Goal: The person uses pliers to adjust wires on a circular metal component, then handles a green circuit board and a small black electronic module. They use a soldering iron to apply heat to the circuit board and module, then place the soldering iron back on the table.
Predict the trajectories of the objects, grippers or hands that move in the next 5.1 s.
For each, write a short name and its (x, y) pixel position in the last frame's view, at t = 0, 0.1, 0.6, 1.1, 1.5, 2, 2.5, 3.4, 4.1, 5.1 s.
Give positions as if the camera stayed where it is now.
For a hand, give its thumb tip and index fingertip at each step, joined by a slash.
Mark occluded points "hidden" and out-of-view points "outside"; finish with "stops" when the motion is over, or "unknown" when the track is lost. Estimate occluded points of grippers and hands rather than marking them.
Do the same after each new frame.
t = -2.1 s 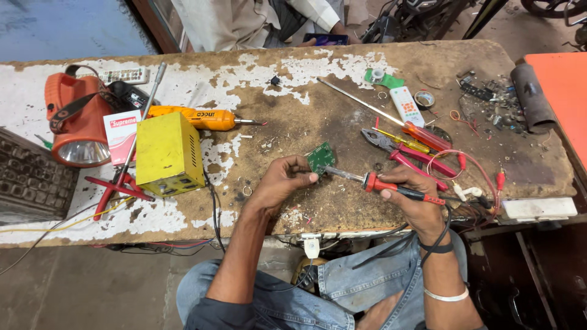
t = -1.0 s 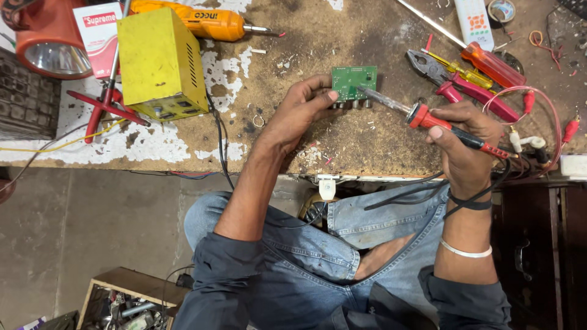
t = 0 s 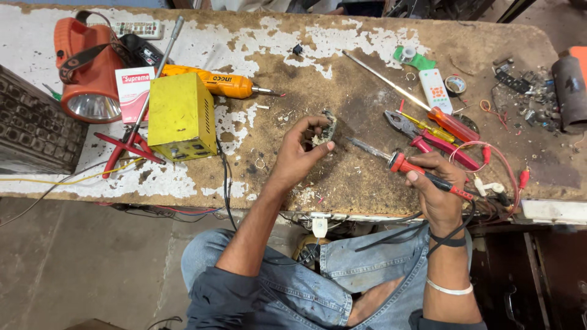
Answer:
green circuit board: (326, 129) (327, 128) (327, 119) (327, 121) (342, 131) (349, 141) stops
left hand: (333, 146)/(328, 124) (333, 144)/(327, 122) (328, 150)/(334, 130) (328, 151)/(332, 119) (331, 147)/(331, 117) (338, 158)/(339, 126) (339, 161)/(340, 127) (339, 161)/(339, 130) (337, 161)/(338, 132) (343, 162)/(337, 141)

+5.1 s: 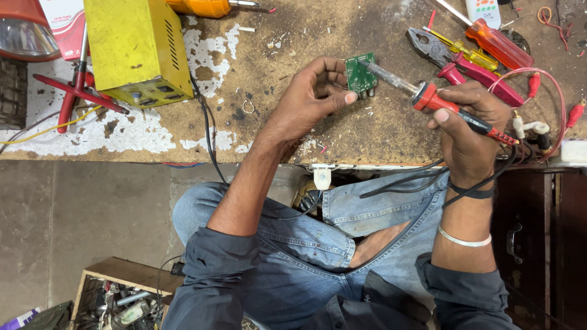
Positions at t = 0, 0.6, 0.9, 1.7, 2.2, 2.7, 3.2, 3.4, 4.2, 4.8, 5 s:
green circuit board: (361, 73) (323, 42) (285, 24) (333, 62) (348, 61) (352, 63) (355, 64) (353, 64) (350, 58) (357, 64) (356, 68)
red and black soldering iron: (433, 100) (440, 94) (442, 93) (442, 93) (445, 94) (447, 98) (445, 99) (445, 99) (444, 98) (448, 98) (450, 97)
left hand: (356, 100)/(349, 71) (333, 67)/(307, 26) (299, 53)/(279, 23) (344, 89)/(317, 47) (342, 90)/(331, 53) (362, 86)/(337, 60) (340, 71)/(337, 62) (330, 71)/(338, 61) (344, 82)/(337, 70) (360, 80)/(338, 81) (355, 77)/(337, 83)
right hand: (441, 112)/(444, 99) (449, 109)/(453, 96) (451, 107)/(454, 95) (453, 106)/(456, 95) (452, 109)/(456, 95) stops

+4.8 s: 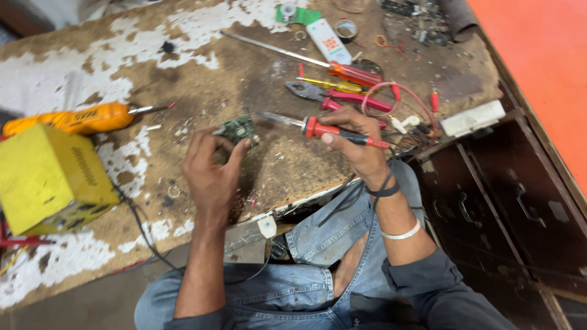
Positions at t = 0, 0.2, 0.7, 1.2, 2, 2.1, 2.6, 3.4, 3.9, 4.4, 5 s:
green circuit board: (238, 131) (240, 134) (246, 144) (235, 137) (238, 140) (237, 140) (239, 140) (230, 155) (228, 151) (228, 148) (228, 144)
red and black soldering iron: (319, 129) (319, 129) (322, 132) (320, 131) (316, 129) (315, 129) (315, 130) (314, 135) (313, 138) stops
left hand: (246, 142)/(229, 149) (243, 141)/(231, 151) (241, 142)/(223, 143) (227, 138)/(218, 124) (235, 137)/(231, 134) (234, 136)/(230, 135) (227, 134)/(233, 136) (214, 148)/(212, 136) (216, 148)/(215, 139) (214, 140)/(205, 138) (247, 148)/(233, 131)
right hand: (326, 137)/(324, 122) (325, 140)/(325, 125) (327, 143)/(327, 128) (326, 142)/(325, 127) (322, 137)/(321, 122) (321, 137)/(321, 123) (322, 137)/(322, 122) (324, 140)/(322, 126) (326, 144)/(322, 133) stops

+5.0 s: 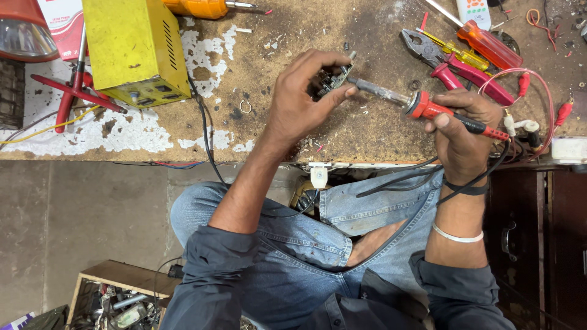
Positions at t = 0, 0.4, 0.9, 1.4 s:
green circuit board: (336, 77) (337, 85) (347, 91) (339, 91)
left hand: (355, 90)/(349, 64) (335, 78)/(331, 53) (351, 101)/(349, 57) (335, 90)/(344, 58)
right hand: (442, 118)/(440, 105) (445, 116)/(444, 102) (435, 115)/(441, 98) (428, 123)/(439, 101)

